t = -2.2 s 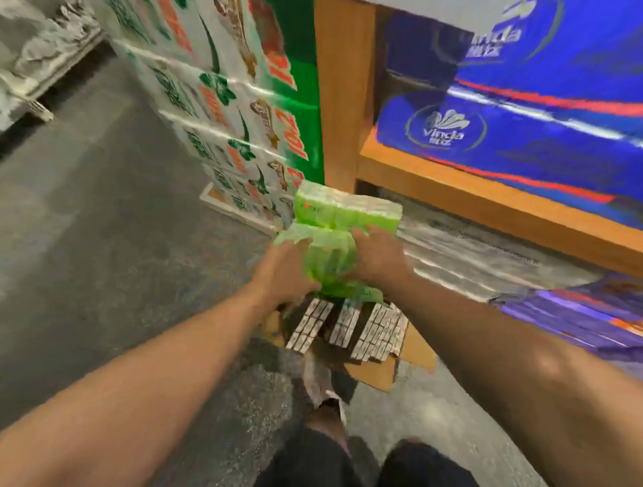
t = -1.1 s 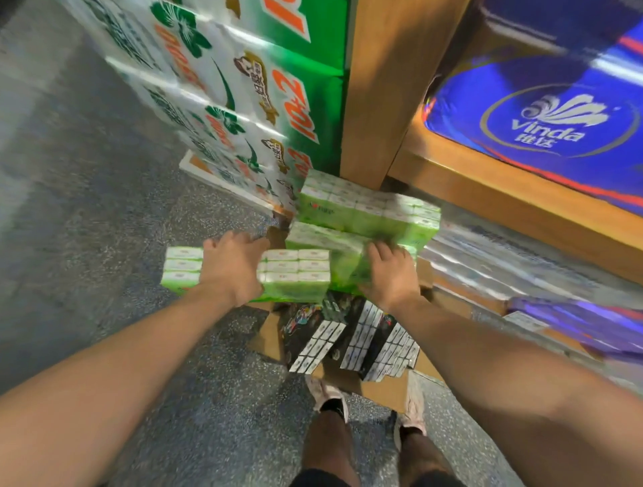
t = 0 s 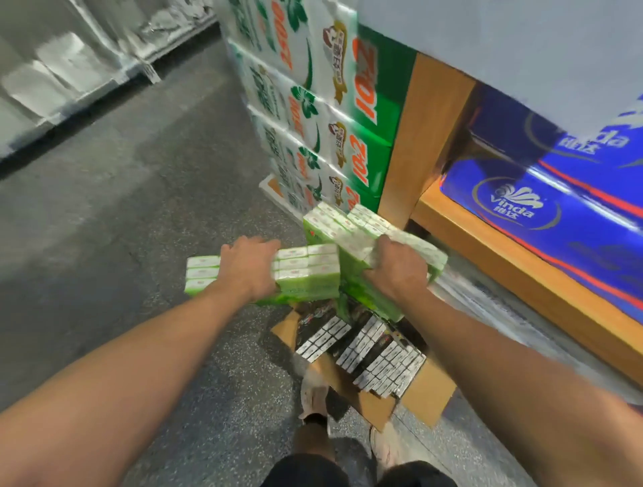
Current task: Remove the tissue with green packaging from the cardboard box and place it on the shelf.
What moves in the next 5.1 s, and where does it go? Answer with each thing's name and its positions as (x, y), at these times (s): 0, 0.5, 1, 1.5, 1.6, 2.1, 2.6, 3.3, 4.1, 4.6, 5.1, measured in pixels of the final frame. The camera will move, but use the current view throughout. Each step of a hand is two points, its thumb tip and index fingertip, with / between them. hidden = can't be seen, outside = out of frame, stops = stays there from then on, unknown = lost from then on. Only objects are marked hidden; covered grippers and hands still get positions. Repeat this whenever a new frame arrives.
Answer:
green tissue multipack: (263, 274) outside hidden hidden hidden hidden hidden hidden hidden hidden hidden
green tissue multipack: (359, 263) outside hidden hidden hidden hidden hidden hidden hidden hidden hidden
right hand: (359, 268)/(378, 252) outside unknown

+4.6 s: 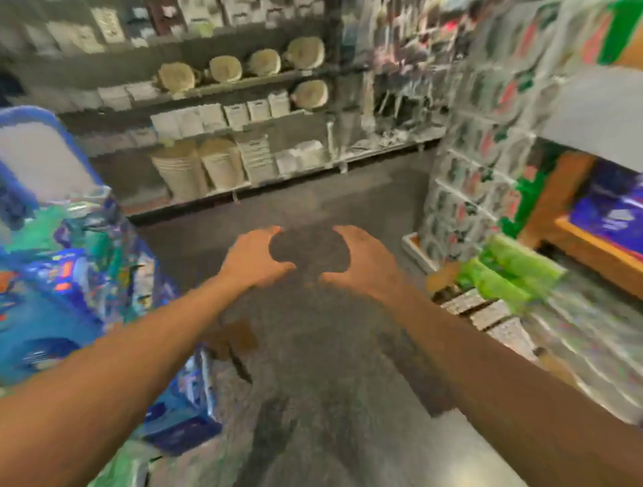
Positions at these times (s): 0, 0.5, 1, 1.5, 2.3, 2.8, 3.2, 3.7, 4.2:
green tissue multipack: (522, 264) (522, 264) (536, 266) (530, 278) (456, 251) (450, 231) (414, 184) (183, 191) hidden
green tissue multipack: (494, 285) (494, 285) (494, 285) (494, 285) (503, 284) (502, 254) (460, 204) (277, 234) outside
left hand: (298, 268)/(284, 232) (571, 271)/(556, 248) (537, 253)/(541, 245) (522, 261)/(529, 248) (463, 250)/(456, 237) (459, 230)/(449, 217) (425, 186)/(413, 170) (203, 210)/(158, 177) unknown
right hand: (316, 274)/(335, 227) (597, 297)/(628, 283) (545, 273)/(567, 275) (546, 279)/(566, 272) (504, 293)/(514, 282) (510, 264)/(507, 250) (469, 210)/(462, 196) (297, 234)/(287, 212) outside

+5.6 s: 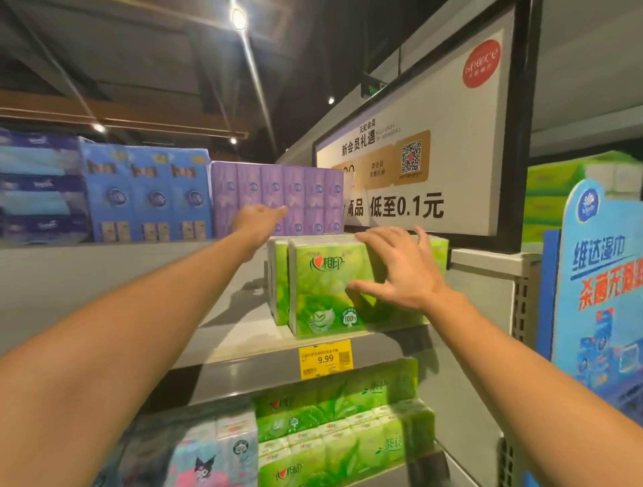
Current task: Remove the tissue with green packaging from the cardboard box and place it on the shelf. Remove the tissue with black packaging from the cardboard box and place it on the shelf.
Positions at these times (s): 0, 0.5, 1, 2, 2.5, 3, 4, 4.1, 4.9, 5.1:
green tissue multipack: (271, 278) (273, 277) (276, 278) (210, 292) hidden hidden hidden hidden hidden hidden
left hand: (287, 204)/(280, 219) (264, 216)/(283, 244) (277, 223)/(304, 249) outside unknown
right hand: (347, 278)/(357, 235) (291, 262)/(308, 227) (290, 266)/(302, 231) outside unknown

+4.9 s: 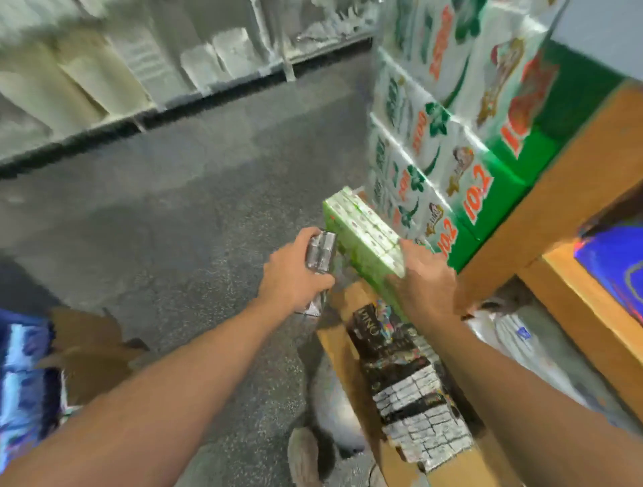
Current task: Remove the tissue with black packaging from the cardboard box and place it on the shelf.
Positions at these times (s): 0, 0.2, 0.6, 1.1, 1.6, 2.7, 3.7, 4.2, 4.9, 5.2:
green tissue multipack: (377, 253) (214, 210) hidden hidden hidden hidden hidden hidden hidden hidden
black PINO tissue pack: (316, 271) (94, 262) hidden hidden hidden hidden hidden hidden hidden hidden
left hand: (331, 279)/(320, 233) (112, 267)/(67, 199) unknown
right hand: (387, 277)/(400, 246) (232, 236)/(240, 187) unknown

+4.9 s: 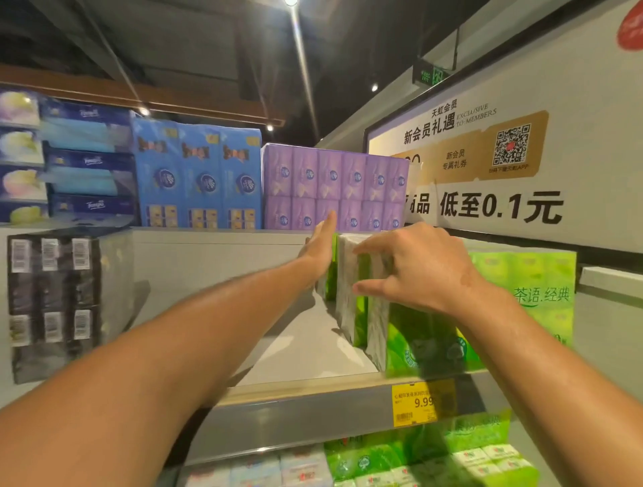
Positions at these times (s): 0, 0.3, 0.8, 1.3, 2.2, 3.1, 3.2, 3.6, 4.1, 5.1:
green tissue multipack: (330, 269) (262, 286) (262, 286) (262, 286) (262, 286) hidden hidden hidden hidden hidden
black PINO tissue pack: (68, 301) (68, 301) (68, 305) (221, 304) (234, 307) (258, 286) (271, 287) (301, 286) (302, 289) (306, 283)
left hand: (335, 205)/(334, 223) (237, 226)/(226, 226) (99, 280)/(37, 234) (156, 294)/(178, 250) (188, 286)/(179, 300) (212, 294)/(196, 269) (230, 285)/(212, 247) (267, 289)/(243, 250) (266, 322)/(237, 281) (261, 276)/(247, 225)
right hand: (343, 283)/(350, 242) (263, 261)/(289, 236) (123, 310)/(143, 233) (229, 315)/(236, 235) (244, 301)/(267, 265) (272, 257)/(252, 218) (284, 258)/(267, 215) (342, 243)/(325, 221) (340, 263)/(333, 227) (308, 282)/(298, 231)

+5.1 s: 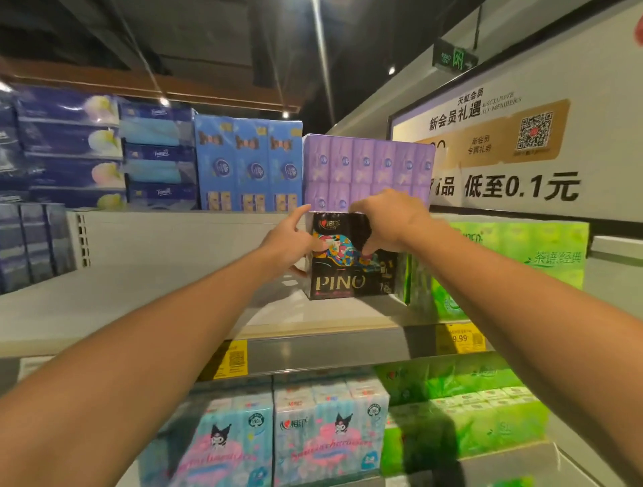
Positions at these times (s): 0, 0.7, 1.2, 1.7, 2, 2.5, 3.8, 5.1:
left hand: (327, 245)/(310, 205) outside/(573, 388) unknown
right hand: (364, 250)/(353, 209) outside unknown

